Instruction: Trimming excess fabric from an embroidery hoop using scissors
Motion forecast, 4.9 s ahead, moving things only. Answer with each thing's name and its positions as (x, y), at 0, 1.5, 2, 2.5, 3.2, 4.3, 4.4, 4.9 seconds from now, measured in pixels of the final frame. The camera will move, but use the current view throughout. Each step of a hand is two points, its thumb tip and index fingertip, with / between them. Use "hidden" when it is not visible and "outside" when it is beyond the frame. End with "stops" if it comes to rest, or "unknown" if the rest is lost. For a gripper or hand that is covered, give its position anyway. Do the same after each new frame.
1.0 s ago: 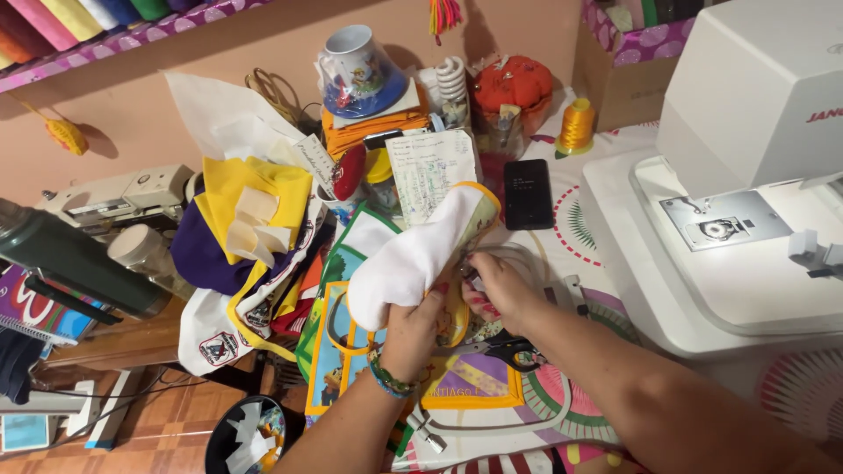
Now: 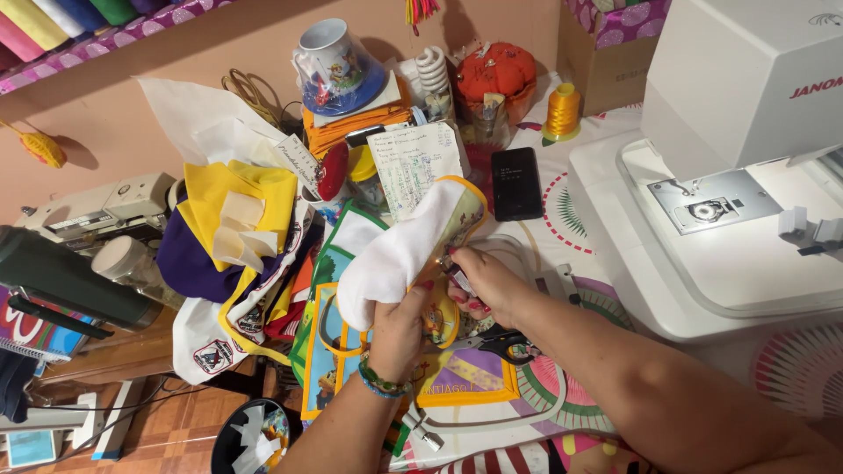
white printed cloth with yellow-orange trim: (411, 257) (418, 250) (412, 257) (415, 259) (402, 263) (407, 296) (410, 288) (357, 305)
small lighter with metal top: (456, 274) (504, 218) (482, 229) (494, 223) (410, 244) (464, 189) (472, 185) (474, 197)
left hand: (428, 285)/(425, 262) (420, 277)/(391, 266) (430, 281)/(423, 265) (422, 282)/(418, 262) (452, 288)/(444, 261) (380, 297)/(383, 289) (358, 293)/(362, 293) (318, 417)/(317, 376)
right hand: (448, 252)/(444, 274) (468, 210)/(492, 206) (437, 253)/(474, 206) (457, 222)/(478, 227) (381, 264)/(375, 224) (417, 217)/(433, 193) (423, 204)/(442, 186) (425, 223)/(441, 200)

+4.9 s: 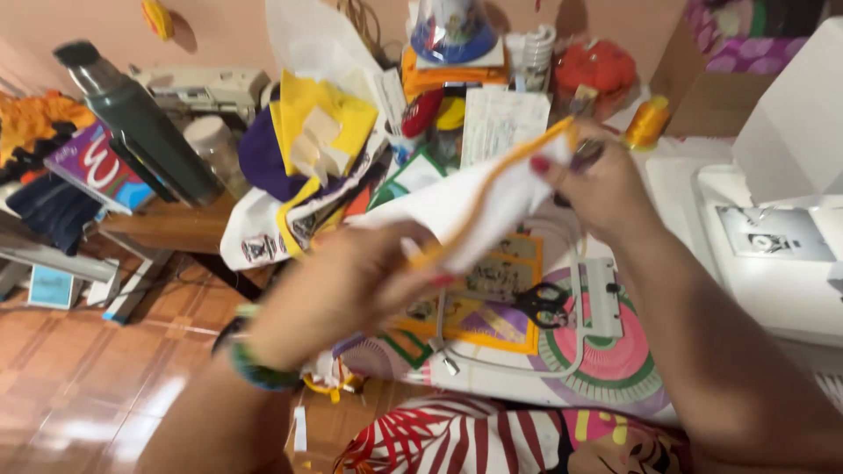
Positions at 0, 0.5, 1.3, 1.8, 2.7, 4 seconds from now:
white printed cloth with yellow-orange trim: (468, 211) (464, 272) (454, 264) (457, 262) (474, 209) (508, 203)
small lighter with metal top: (586, 154) (571, 223) (564, 206) (480, 309) (580, 236) (593, 213)
left hand: (439, 273)/(433, 249) (499, 306)/(473, 270) (458, 316)/(447, 294) (470, 317)/(450, 305) (459, 211)/(471, 209) (498, 219)/(498, 212)
right hand: (535, 165)/(552, 151) (528, 240)/(538, 217) (551, 214)/(551, 191) (484, 307)/(473, 286) (540, 226)/(547, 221) (559, 203)/(569, 200)

